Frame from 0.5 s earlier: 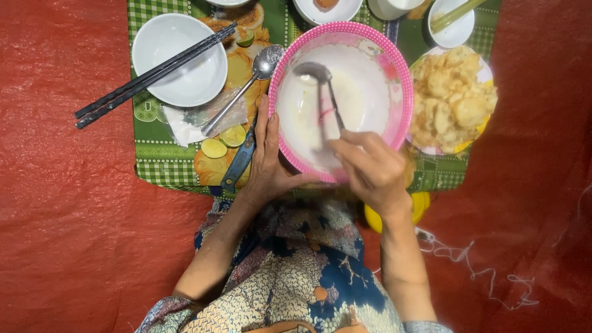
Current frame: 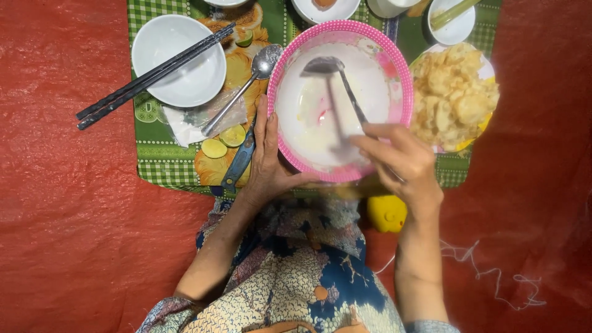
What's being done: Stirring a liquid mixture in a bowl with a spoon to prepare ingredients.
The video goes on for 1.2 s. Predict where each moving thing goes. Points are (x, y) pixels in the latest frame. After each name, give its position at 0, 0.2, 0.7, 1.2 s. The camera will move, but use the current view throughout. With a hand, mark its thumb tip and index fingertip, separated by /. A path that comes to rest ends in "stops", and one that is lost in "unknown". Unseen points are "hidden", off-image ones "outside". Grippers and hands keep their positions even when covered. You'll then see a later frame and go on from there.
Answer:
metal stirring spoon: (357, 108) (365, 103) (366, 152) (361, 130)
right hand: (366, 146)/(359, 141) (368, 138)/(363, 135) (378, 180)/(371, 176) (371, 164)/(363, 159)

